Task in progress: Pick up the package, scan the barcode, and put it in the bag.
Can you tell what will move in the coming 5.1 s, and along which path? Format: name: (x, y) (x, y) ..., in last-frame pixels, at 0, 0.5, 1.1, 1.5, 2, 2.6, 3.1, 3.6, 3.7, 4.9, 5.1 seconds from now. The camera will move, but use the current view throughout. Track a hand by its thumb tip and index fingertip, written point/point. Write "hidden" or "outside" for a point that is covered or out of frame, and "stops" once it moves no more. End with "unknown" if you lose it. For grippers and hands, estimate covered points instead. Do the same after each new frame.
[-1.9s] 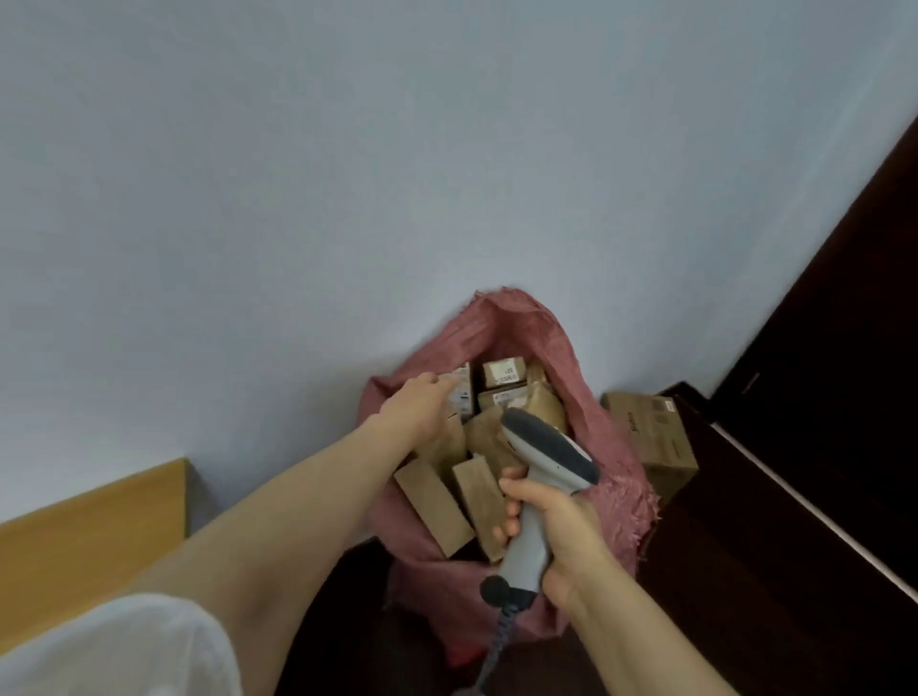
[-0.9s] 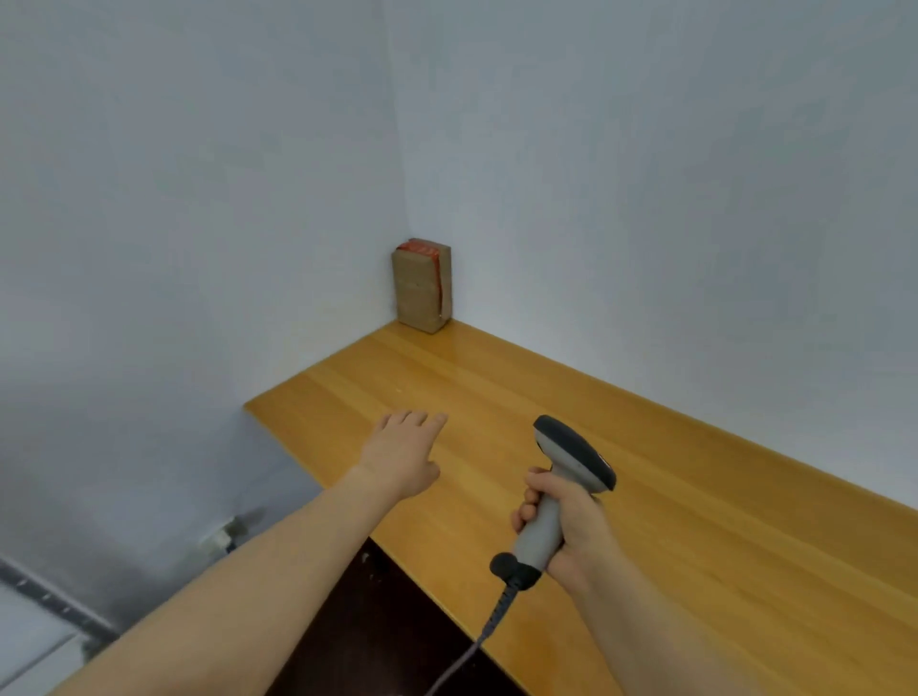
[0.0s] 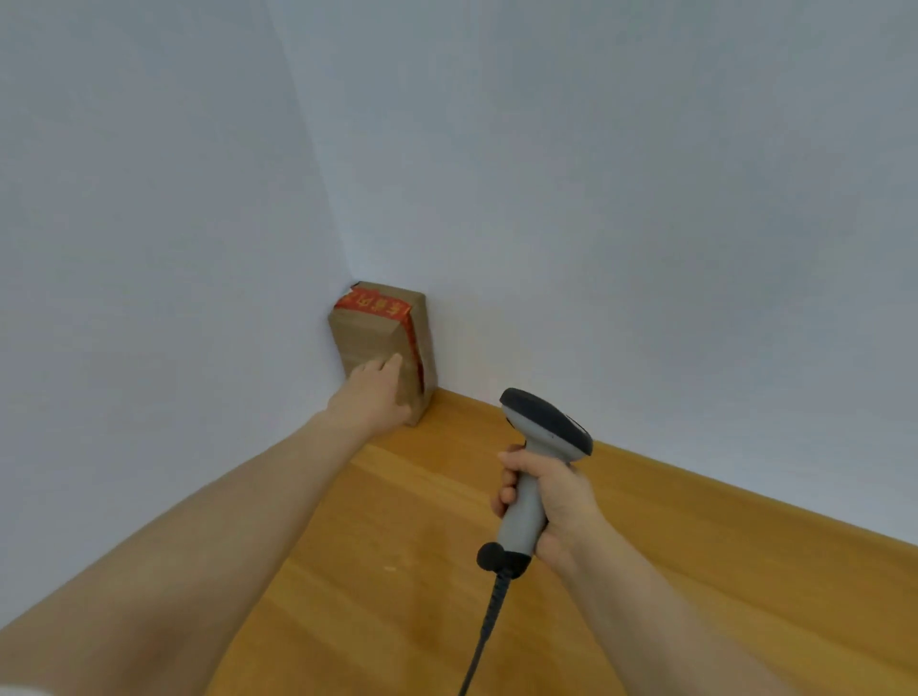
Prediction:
gray and black barcode scanner: (536, 471) (469, 432) (450, 501) (456, 514) (487, 532) (638, 681) outside outside hidden outside outside
cardboard box with red tape: (384, 349) (379, 348) (353, 439) (368, 440) (424, 511) (519, 551) outside (603, 633) (601, 634) outside outside
left hand: (407, 404)/(395, 346) (403, 378)/(377, 320) (325, 450)/(296, 476) (352, 469)/(283, 435) (390, 484)/(377, 503) (450, 651)/(441, 531) outside/(536, 687) outside/(518, 632) outside/(516, 637) outside outside
right hand: (493, 465)/(502, 461) (436, 429)/(442, 426) (415, 498)/(418, 495) (422, 514)/(424, 512) (450, 521)/(460, 517) (584, 653)/(586, 611) outside outside outside outside outside

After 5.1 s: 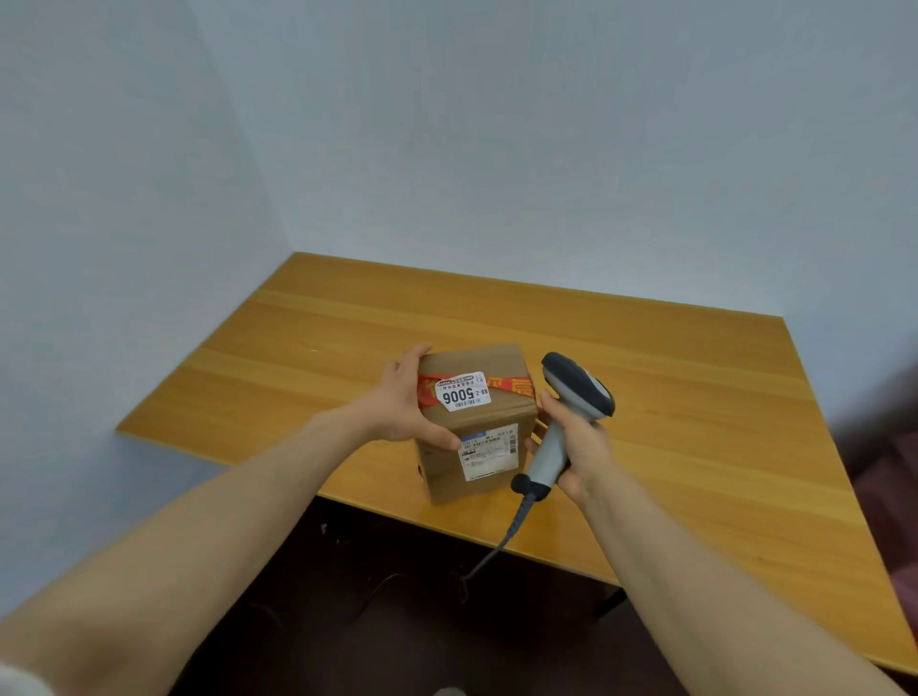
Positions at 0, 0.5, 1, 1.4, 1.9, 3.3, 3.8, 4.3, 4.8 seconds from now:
gray and black barcode scanner: (565, 420) (540, 426) (551, 462) (570, 429) (579, 414) (586, 391) (582, 382) (660, 374) outside
cardboard box with red tape: (476, 419) (473, 427) (486, 416) (491, 413) (505, 405) (461, 292) (468, 288) (532, 278) outside
left hand: (460, 443)/(426, 341) (481, 427)/(430, 346) (477, 384)/(445, 343) (468, 359)/(452, 385) (488, 390)/(464, 357) (411, 342)/(432, 255) (421, 340)/(442, 255) (470, 347)/(495, 264) outside
right hand: (535, 395)/(536, 402) (509, 404)/(511, 405) (512, 444)/(512, 445) (535, 415)/(540, 406) (541, 402)/(549, 396) (534, 396)/(552, 399) (532, 380)/(551, 388) (605, 362)/(619, 366) outside

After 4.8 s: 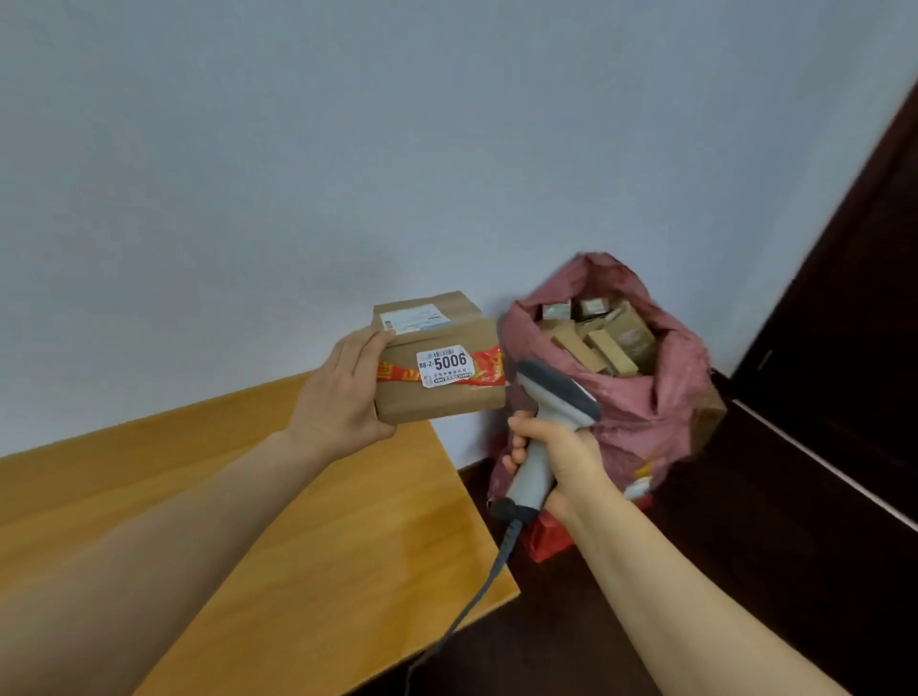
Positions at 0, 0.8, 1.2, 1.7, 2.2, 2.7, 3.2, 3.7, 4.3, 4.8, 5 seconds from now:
gray and black barcode scanner: (548, 433) (732, 316) (717, 293) (690, 295) (653, 259) (627, 264) (647, 271) (627, 267) (688, 353) (720, 294) (726, 303)
cardboard box with red tape: (436, 359) (618, 279) (599, 283) (598, 288) (592, 288) stops
red woven sack: (605, 387) (605, 387) (605, 387) (605, 387) (598, 364) (590, 368) (596, 353) (595, 349) (619, 343) (654, 326) (657, 330)
left hand: (389, 438)/(383, 338) (628, 303)/(615, 250) (644, 309)/(614, 256) (626, 301)/(612, 273) (578, 268)/(573, 266) (540, 302)/(538, 310) (526, 271)/(519, 274) (542, 274)/(506, 288) (607, 354)/(596, 361) (611, 287)/(613, 289) (630, 310)/(595, 307)
right hand: (505, 429)/(514, 428) (704, 319)/(710, 315) (696, 287)/(697, 291) (676, 290)/(664, 297) (638, 264)/(638, 255) (615, 272)/(627, 251) (631, 279)/(640, 265) (612, 272)/(620, 263) (679, 357)/(667, 363) (705, 292)/(696, 291) (708, 304)/(704, 298)

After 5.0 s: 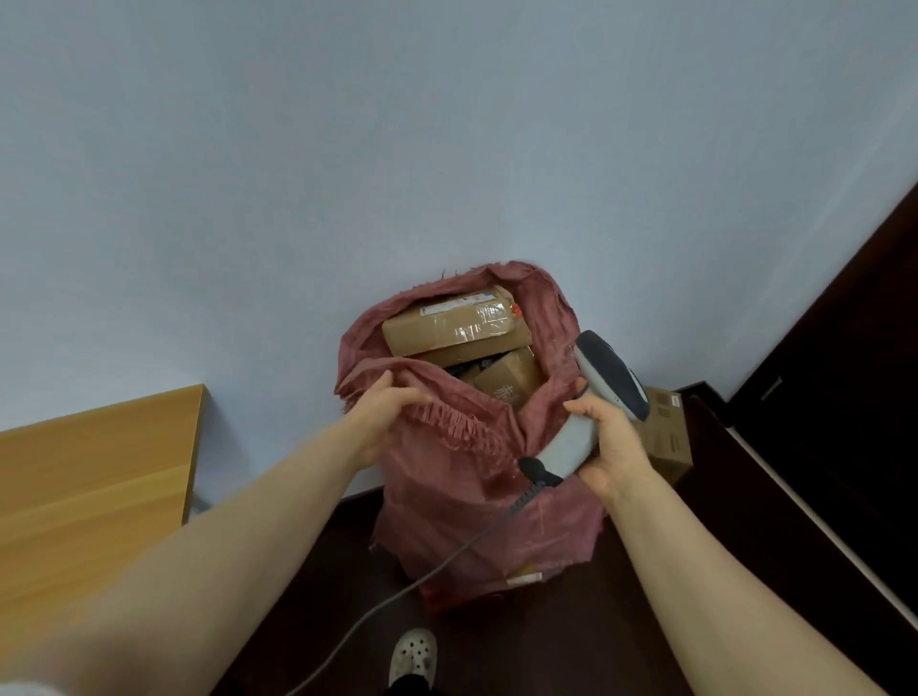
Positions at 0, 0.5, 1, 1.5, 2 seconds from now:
gray and black barcode scanner: (592, 408) (572, 494) outside outside outside
red woven sack: (476, 438) (441, 482) outside outside hidden
left hand: (434, 404)/(410, 378) (362, 469)/(349, 422) outside outside outside
right hand: (558, 408)/(567, 389) (540, 477)/(576, 486) outside outside outside

